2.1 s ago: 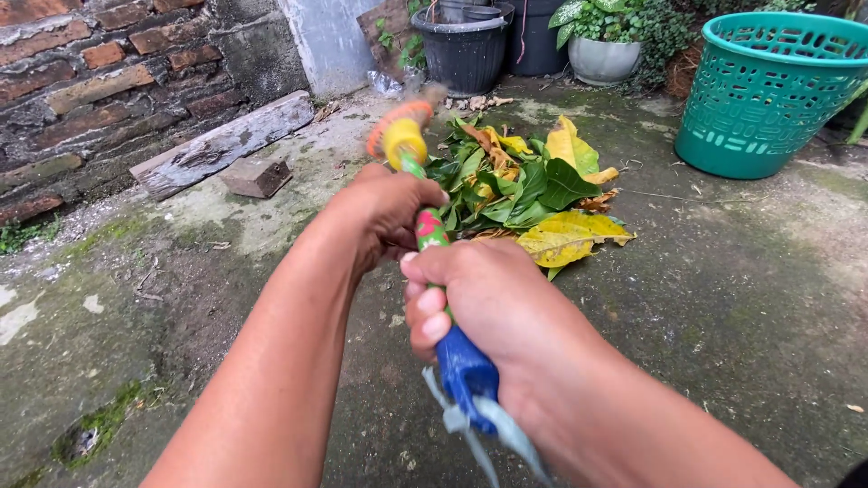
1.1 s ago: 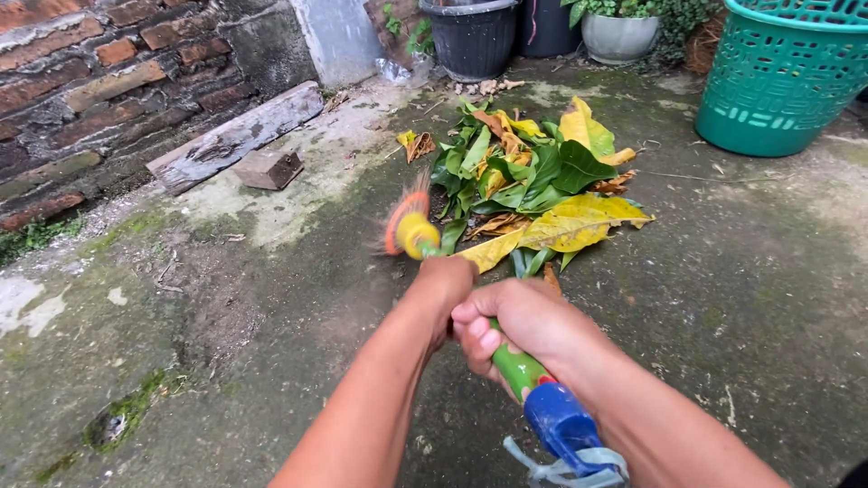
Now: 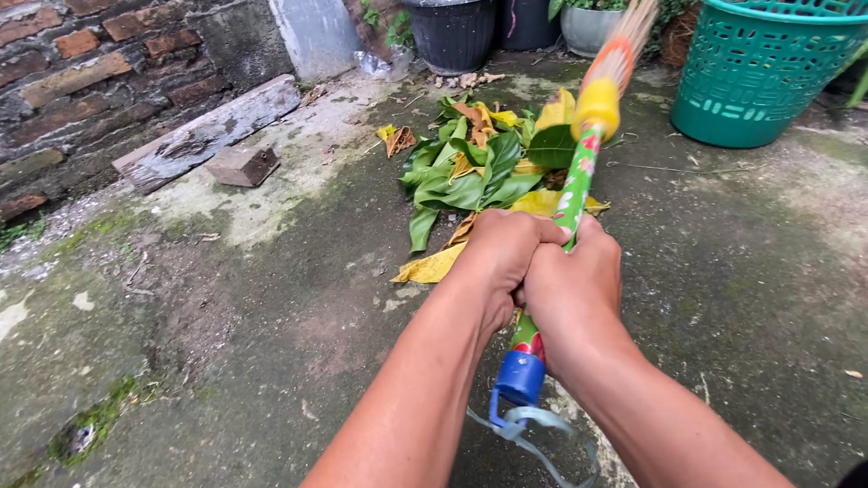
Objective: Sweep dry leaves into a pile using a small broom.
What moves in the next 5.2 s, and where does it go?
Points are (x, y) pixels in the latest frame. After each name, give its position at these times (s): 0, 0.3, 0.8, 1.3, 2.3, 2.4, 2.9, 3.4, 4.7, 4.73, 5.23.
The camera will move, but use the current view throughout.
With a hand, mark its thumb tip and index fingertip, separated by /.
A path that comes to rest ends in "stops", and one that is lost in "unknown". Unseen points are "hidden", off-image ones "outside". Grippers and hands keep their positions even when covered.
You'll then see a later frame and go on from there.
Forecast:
small broom with green floral handle: (576, 190) (558, 244) (581, 235) (595, 199) (601, 195) (614, 158) (616, 199) (591, 226) (628, 160) (628, 148) (632, 70)
pile of green and yellow leaves: (481, 174) (477, 180) (473, 187) (480, 181) (459, 193) (447, 194) (463, 189) (451, 187) (447, 191) (447, 190) (459, 182)
left hand: (560, 233)/(560, 241) (540, 271)/(538, 281) (540, 257)/(538, 269) (545, 237)/(541, 251) (556, 243)/(563, 256) (556, 239)/(563, 254) (550, 237)/(562, 252) (548, 231)/(564, 246) (542, 232)/(556, 247) stops
right hand: (544, 249)/(529, 238) (532, 279)/(525, 283) (538, 258)/(541, 261) (536, 249)/(532, 248) (625, 223)/(619, 224) (645, 192)/(634, 189) (646, 231)/(638, 230) (610, 252)/(610, 263) (712, 169)/(684, 180) (718, 163)/(690, 173) (702, 108)/(682, 111)

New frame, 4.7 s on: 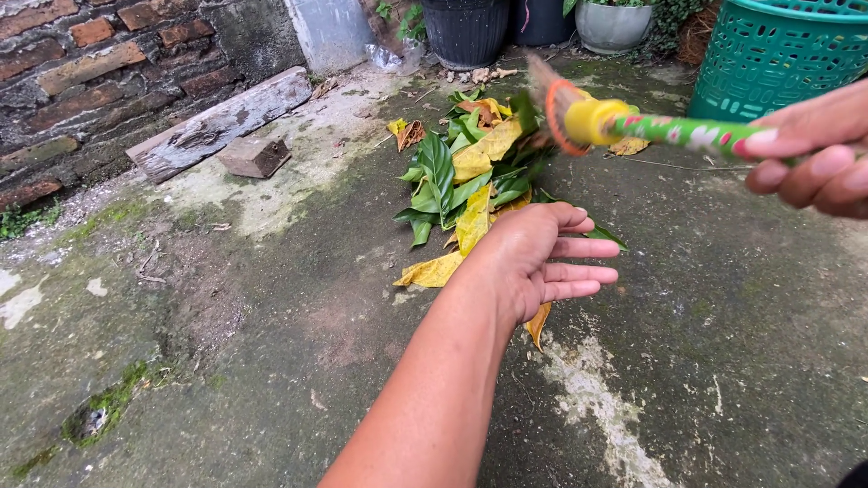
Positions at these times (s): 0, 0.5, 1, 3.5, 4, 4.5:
small broom with green floral handle: (665, 130) (678, 45) (649, 158) hidden hidden (685, 25)
pile of green and yellow leaves: (475, 169) (490, 159) (485, 166) hidden hidden (437, 136)
left hand: (575, 212)/(588, 229) (573, 208)/(587, 223) (577, 206)/(593, 222) (553, 243)/(571, 252) (607, 215)/(625, 225) (538, 185)/(561, 193)
right hand: (763, 147)/(731, 158) (753, 86)/(728, 90) (715, 187)/(705, 193) unknown

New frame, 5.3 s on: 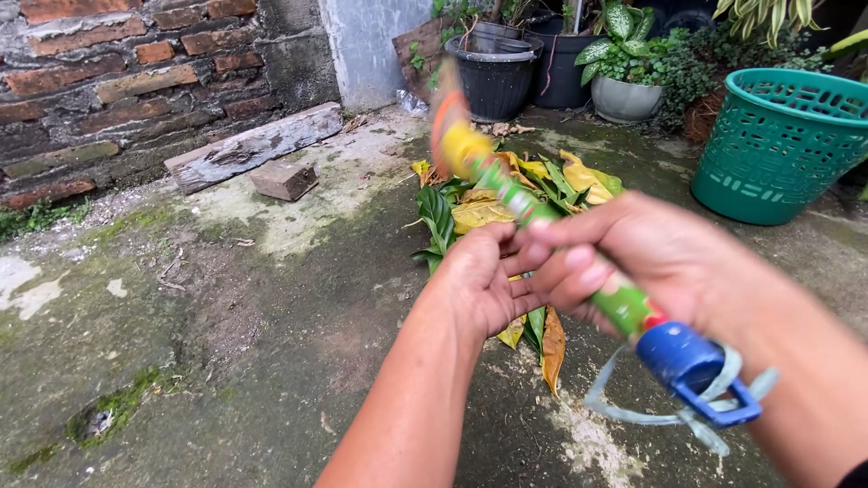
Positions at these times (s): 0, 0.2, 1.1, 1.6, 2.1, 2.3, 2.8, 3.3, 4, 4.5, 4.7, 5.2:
small broom with green floral handle: (522, 203) (490, 263) (524, 228) (507, 261) (519, 262) (531, 204) (535, 225) (513, 249) (540, 230) (488, 265) (469, 226) (502, 215)
pile of green and yellow leaves: (495, 210) (510, 207) (530, 204) (514, 211) (521, 210) (522, 213) (516, 213) (514, 214) (519, 212) (532, 226) (546, 224) (504, 238)
left hand: (516, 232)/(535, 239) (518, 257)/(534, 267) (562, 258)/(565, 269) (547, 274)/(550, 285) (554, 275)/(555, 286) (573, 233)/(566, 251) (563, 255)/(560, 269) (538, 269)/(540, 278) (558, 265)/(561, 271) (504, 287)/(511, 297) (492, 253)/(502, 266) (523, 247)/(523, 263)
right hand: (543, 226)/(543, 244) (539, 269)/(536, 280) (566, 310)/(574, 313) (541, 308)/(551, 314) (542, 306)/(546, 309) (555, 261)/(561, 268) (546, 279)/(549, 277) (529, 295)/(532, 293) (545, 276)/(547, 281) (503, 312)/(507, 323) (485, 284)/(492, 296) (508, 272)/(511, 278)

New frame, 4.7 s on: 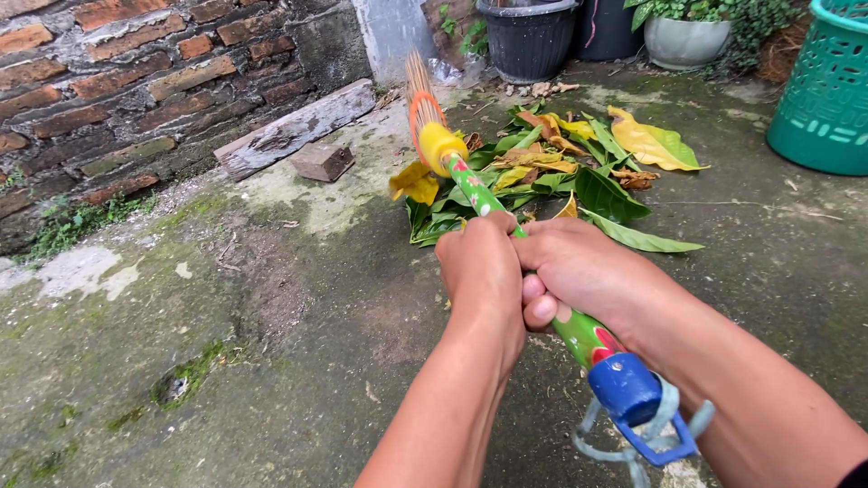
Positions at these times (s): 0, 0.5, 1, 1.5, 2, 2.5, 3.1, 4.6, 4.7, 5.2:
small broom with green floral handle: (477, 192) (512, 179) (524, 198) (507, 240) (517, 225) (500, 165) (489, 191) (476, 192) (486, 172) (485, 187)
pile of green and yellow leaves: (536, 174) (496, 186) (513, 183) (519, 187) (520, 174) (529, 166) (516, 179) (504, 176) stops
left hand: (503, 220)/(515, 233) (536, 212)/(539, 229) (546, 228)/(555, 237) (528, 259)/(533, 267) (534, 244)/(540, 254) (513, 197)/(523, 214) (507, 219)/(511, 237) (502, 216)/(493, 229) (505, 199)/(497, 216) (507, 213)/(504, 226)
right hand: (496, 252)/(503, 263) (520, 239)/(523, 244) (528, 242)/(532, 251) (524, 280)/(528, 290) (529, 266)/(530, 267) (505, 224)/(504, 226) (500, 243)/(502, 251) (505, 242)/(504, 245) (495, 229)/(494, 236) (502, 233)/(498, 239)

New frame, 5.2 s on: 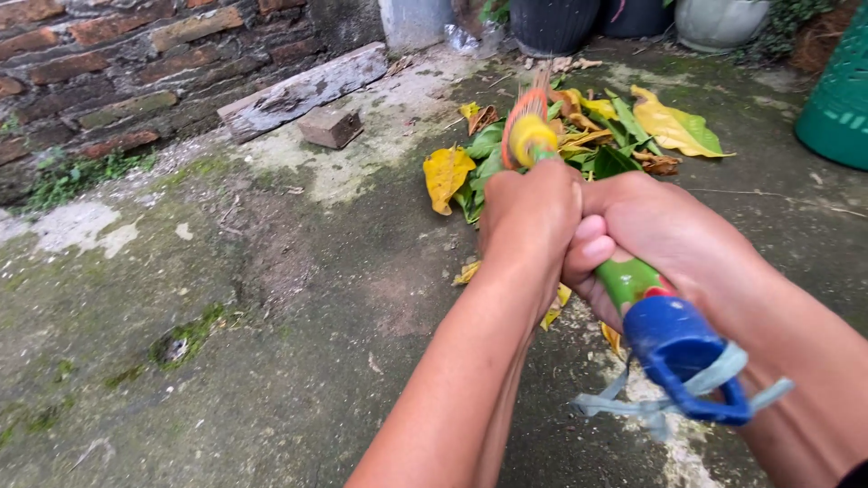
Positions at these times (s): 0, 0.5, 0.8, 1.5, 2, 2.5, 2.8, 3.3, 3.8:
small broom with green floral handle: (542, 155) (569, 186) (612, 146) (562, 206) (599, 163) (600, 160) (640, 216) (710, 145) (745, 141)
pile of green and yellow leaves: (563, 142) (597, 150) (591, 154) (585, 157) (593, 154) (569, 158) (572, 167) (563, 177) (563, 168)
left hand: (565, 184)/(556, 200) (592, 212)/(573, 224) (619, 179)/(614, 203) (581, 237)/(571, 248) (602, 196)/(606, 220) (566, 202)/(584, 224) (553, 253)/(559, 254) (532, 231)/(535, 237) (587, 242)/(590, 249)
right hand: (557, 205)/(552, 211) (592, 234)/(592, 238) (600, 207)/(593, 204) (581, 263)/(588, 271) (591, 226)/(586, 235) (599, 213)/(607, 218) (666, 266)/(667, 259) (733, 194)/(731, 194) (760, 211)/(761, 190)

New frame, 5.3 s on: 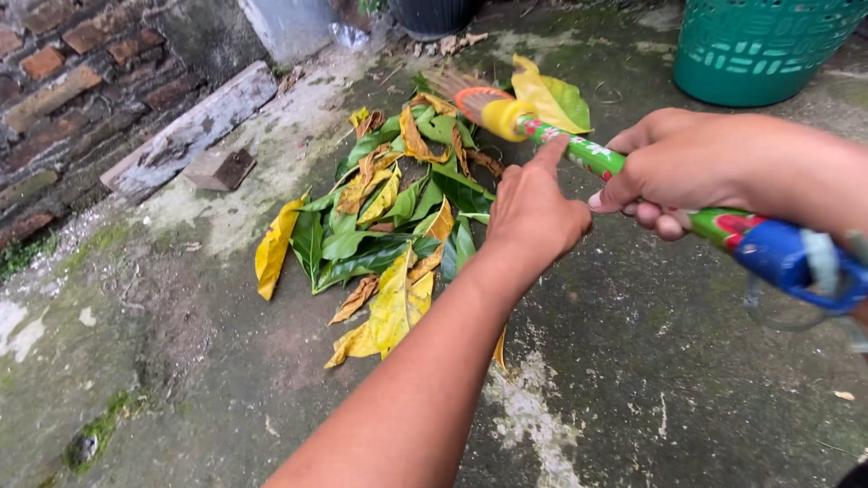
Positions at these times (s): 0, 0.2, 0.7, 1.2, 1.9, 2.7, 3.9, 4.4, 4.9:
small broom with green floral handle: (583, 152) (625, 171) (603, 176) (517, 180) (502, 196) (518, 195) (560, 225) (515, 243) (559, 236)
pile of green and yellow leaves: (400, 210) (416, 214) (401, 218) (362, 235) (443, 195) (409, 196) (432, 189) (414, 197) (420, 206)
left hand: (583, 218)/(561, 135) (612, 233)/(599, 151) (588, 234)/(587, 148) (511, 220)/(501, 129) (505, 206)/(484, 189) (532, 216)/(513, 194) (537, 237)/(537, 227) (493, 245)/(494, 243) (541, 248)/(537, 231)
right hand: (597, 201)/(604, 200) (626, 220)/(635, 224) (606, 237)/(613, 232) (551, 231)/(559, 247) (532, 204)/(544, 208) (542, 189)/(569, 200) (639, 230)/(652, 259) (563, 288)/(589, 299) (570, 289)/(602, 308)

